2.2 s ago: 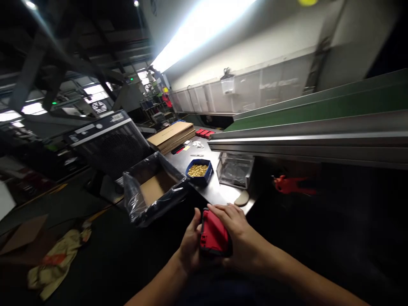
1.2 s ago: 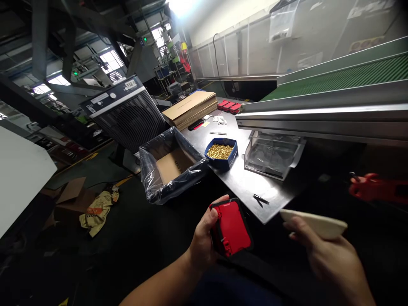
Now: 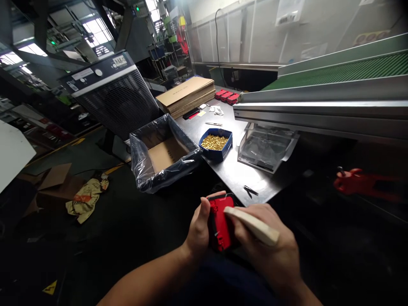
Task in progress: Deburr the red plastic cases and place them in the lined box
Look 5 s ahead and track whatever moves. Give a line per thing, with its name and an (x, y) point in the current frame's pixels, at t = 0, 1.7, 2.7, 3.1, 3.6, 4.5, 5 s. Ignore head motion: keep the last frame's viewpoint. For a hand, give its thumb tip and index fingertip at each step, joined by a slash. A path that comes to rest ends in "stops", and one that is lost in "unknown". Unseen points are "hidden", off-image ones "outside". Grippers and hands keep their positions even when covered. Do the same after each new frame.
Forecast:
red and black plastic case: (222, 224) (221, 227) (227, 239) (226, 238) (229, 236) (214, 227) (215, 236)
curved wooden deburring block: (252, 224) hidden (267, 184) stops
metal nail clippers: (251, 191) (251, 191) (251, 191) (251, 191) (251, 191) (256, 189) (259, 204)
left hand: (201, 199)/(222, 197) (199, 205)/(220, 195) (239, 290)/(220, 202) (246, 305)/(220, 204) outside/(223, 202) (234, 264)/(214, 203) (229, 262)/(220, 211)

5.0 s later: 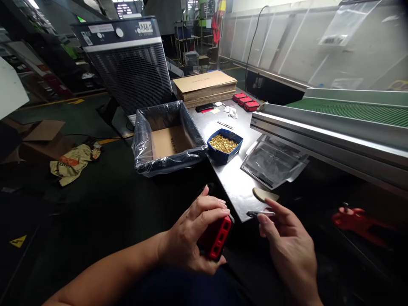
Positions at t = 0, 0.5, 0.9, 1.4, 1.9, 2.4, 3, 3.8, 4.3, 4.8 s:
red and black plastic case: (215, 235) (222, 248) (225, 252) (227, 255) (227, 256) (227, 256) (228, 259) stops
metal nail clippers: (260, 214) (264, 241) (267, 246) (275, 249) (270, 254) (270, 253) (271, 254) stops
left hand: (223, 263)/(229, 213) (229, 277)/(239, 225) (233, 285)/(242, 229) (233, 287)/(245, 232) (233, 289)/(243, 231) (232, 287)/(244, 232) (231, 286)/(246, 235) (232, 292)/(249, 238) (234, 292)/(249, 238) (234, 289)/(249, 238)
right hand: (261, 215)/(264, 202) (262, 246)/(266, 235) (267, 253)/(270, 242) (276, 253)/(279, 247) (271, 259)/(276, 252) (269, 259)/(275, 248) (276, 262)/(277, 251) (275, 266)/(279, 255) (267, 269)/(275, 256) (273, 267)/(280, 255)

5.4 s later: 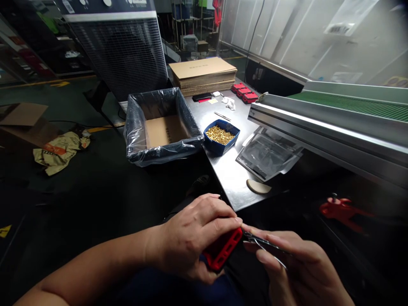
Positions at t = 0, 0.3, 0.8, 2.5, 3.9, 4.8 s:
red and black plastic case: (223, 248) (220, 243) (208, 217) (189, 230) (191, 239) (201, 243)
metal nail clippers: (262, 244) (267, 229) (241, 196) hidden (194, 222) (209, 254)
left hand: (229, 272)/(245, 225) (231, 293)/(239, 218) (222, 270)/(219, 193) (188, 196)/(201, 211) (187, 189)/(207, 213) (188, 193)/(211, 218)
right hand: (260, 255)/(270, 244) (269, 233)/(273, 225) (237, 195)/(244, 196) unknown

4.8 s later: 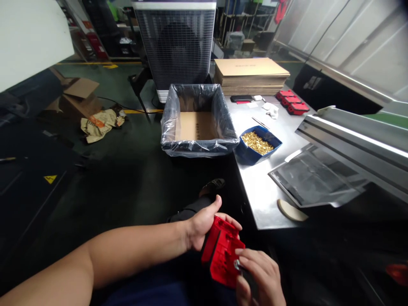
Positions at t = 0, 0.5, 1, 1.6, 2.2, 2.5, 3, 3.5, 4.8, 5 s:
red and black plastic case: (223, 251) (238, 271) (245, 269) (256, 248) (266, 265) (263, 257) (245, 241) (249, 239) (279, 202) (326, 186)
metal nail clippers: (242, 270) (264, 244) (262, 240) (294, 249) (299, 256) (318, 257) (261, 210) (264, 206) stops
left hand: (215, 194)/(238, 228) (232, 240)/(240, 225) outside/(258, 255) (244, 256)/(237, 225) (264, 254)/(258, 243) (268, 297)/(278, 241) (243, 267)/(263, 220) (251, 271)/(265, 225) (307, 198)/(277, 178) (351, 187)/(306, 167)
right hand: (242, 274)/(240, 259) (271, 243)/(254, 250) (271, 238)/(258, 239) (305, 252)/(280, 244) (318, 261)/(283, 252) (318, 259)/(291, 245) (260, 206)/(263, 206) (269, 242)/(261, 221) outside outside

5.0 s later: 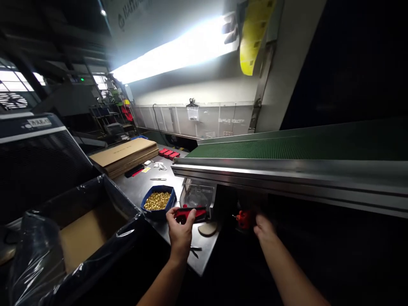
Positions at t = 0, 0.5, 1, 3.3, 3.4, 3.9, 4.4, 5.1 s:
red and black plastic case: (191, 214) (194, 205) (186, 224) outside outside outside outside outside
small clear plastic bag: hidden hidden hidden hidden (204, 202) (189, 211) (162, 300) outside
left hand: (193, 208)/(179, 208) (196, 199)/(192, 198) (177, 208)/(186, 209) (153, 289)/(159, 295) (153, 289)/(160, 295) (148, 278)/(165, 291) (166, 303)/(164, 303) outside
right hand: (255, 202)/(254, 204) (253, 201)/(251, 204) (254, 202)/(253, 208) (203, 187)/(203, 191) (202, 188)/(202, 193) (185, 205)/(188, 210) (158, 284)/(164, 287) outside

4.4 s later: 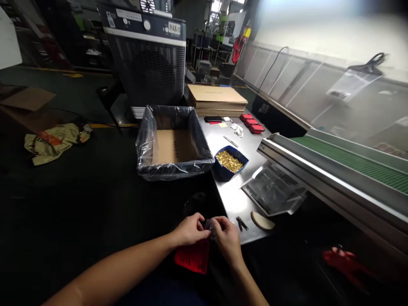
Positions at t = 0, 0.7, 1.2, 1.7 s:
red and black plastic case: (193, 255) (181, 263) (180, 267) (194, 252)
small clear plastic bag: (208, 227) (196, 241) (202, 254) (200, 243)
left hand: (209, 230)/(205, 227) (184, 232)/(180, 240) (182, 237)/(178, 245) (187, 231)/(179, 240)
right hand: (214, 218)/(212, 221) (204, 257)/(204, 258) (201, 272)/(196, 274) (201, 272)/(197, 266)

